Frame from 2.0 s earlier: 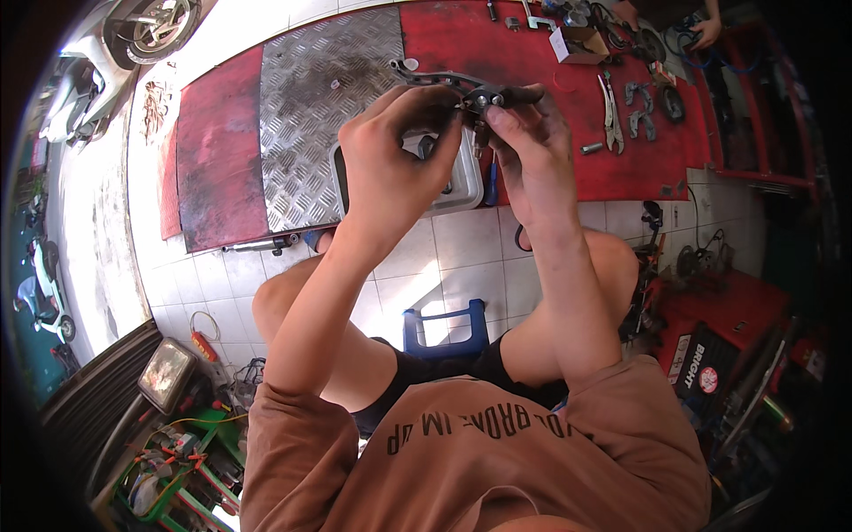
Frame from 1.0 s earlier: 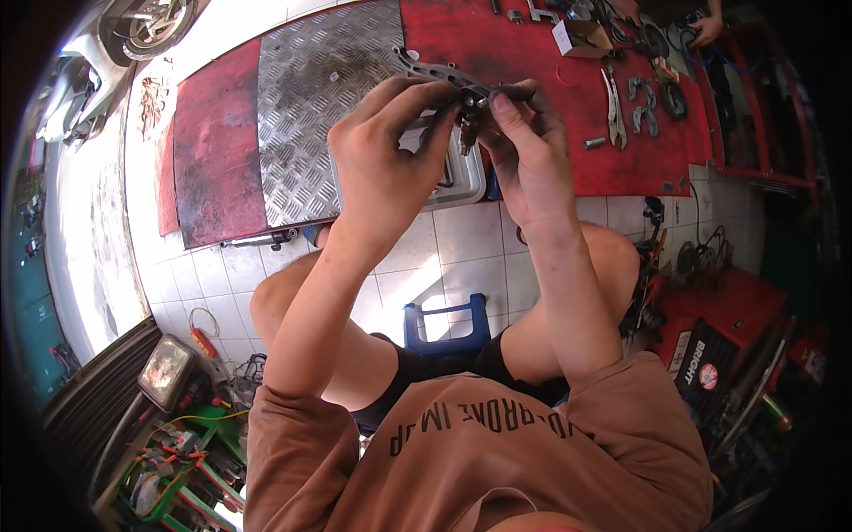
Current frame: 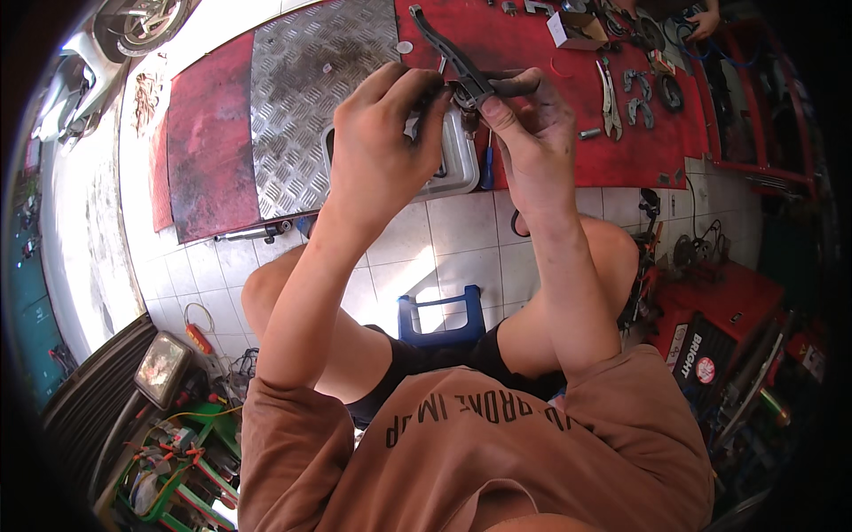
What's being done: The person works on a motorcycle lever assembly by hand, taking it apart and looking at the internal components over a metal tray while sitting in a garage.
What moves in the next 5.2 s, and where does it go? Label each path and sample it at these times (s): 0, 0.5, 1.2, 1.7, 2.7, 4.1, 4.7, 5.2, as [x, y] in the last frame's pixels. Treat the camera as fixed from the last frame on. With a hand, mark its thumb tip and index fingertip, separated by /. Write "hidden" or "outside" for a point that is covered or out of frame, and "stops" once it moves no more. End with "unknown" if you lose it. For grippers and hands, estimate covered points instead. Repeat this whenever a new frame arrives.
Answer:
black motorcycle lever assembly: [470, 80] [469, 86] [464, 83] [460, 86] [465, 86] [452, 105] [465, 103] [446, 100]
left hand: [440, 96]/[440, 84] [438, 96]/[446, 81] [443, 96]/[448, 81] [436, 100]/[441, 85] [439, 101]/[443, 87] [432, 117]/[433, 115] [435, 109]/[433, 97] [422, 120]/[426, 104]
right hand: [481, 97]/[500, 93] [487, 90]/[500, 98] [491, 90]/[502, 92] [486, 92]/[497, 93] [485, 95]/[499, 98] [458, 123]/[479, 114] [477, 95]/[488, 104] [445, 122]/[472, 102]

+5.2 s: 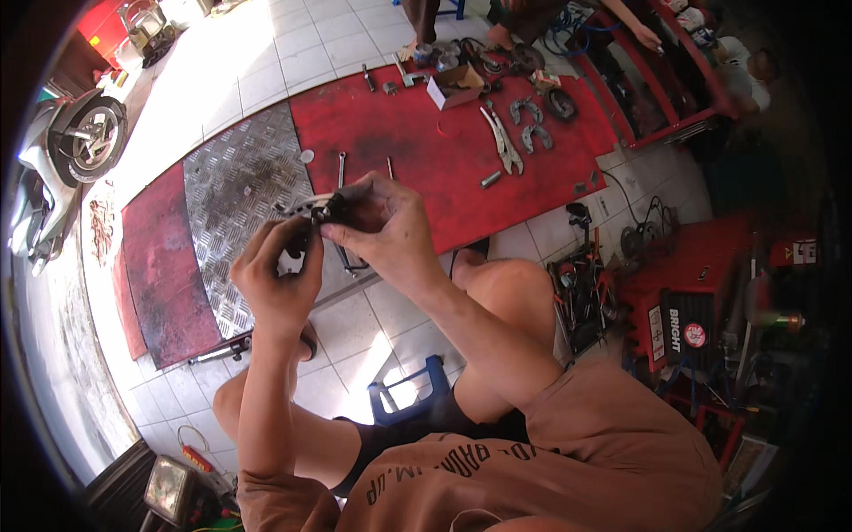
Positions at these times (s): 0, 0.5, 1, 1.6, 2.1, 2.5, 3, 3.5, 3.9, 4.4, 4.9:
black motorcycle lever assembly: [322, 210] [324, 204] [324, 202] [330, 192] [335, 195] [331, 201] [330, 193] [331, 195] [331, 200] [367, 217] [415, 224]
left hand: [309, 232]/[306, 219] [307, 232]/[307, 214] [312, 226]/[308, 211] [324, 220]/[321, 210] [324, 210]/[337, 223] [326, 218]/[335, 225] [321, 209]/[329, 212] [320, 210]/[325, 215] [322, 216]/[325, 219] [353, 240]/[349, 239] [273, 252]/[270, 244]
right hand: [326, 228]/[343, 204] [334, 203]/[338, 197] [334, 199]/[339, 195] [346, 201]/[359, 185] [343, 213]/[353, 192] [339, 221]/[349, 197] [339, 211]/[356, 192] [338, 209]/[357, 191] [340, 212]/[353, 196] [374, 217]/[376, 202] [421, 217]/[415, 205]

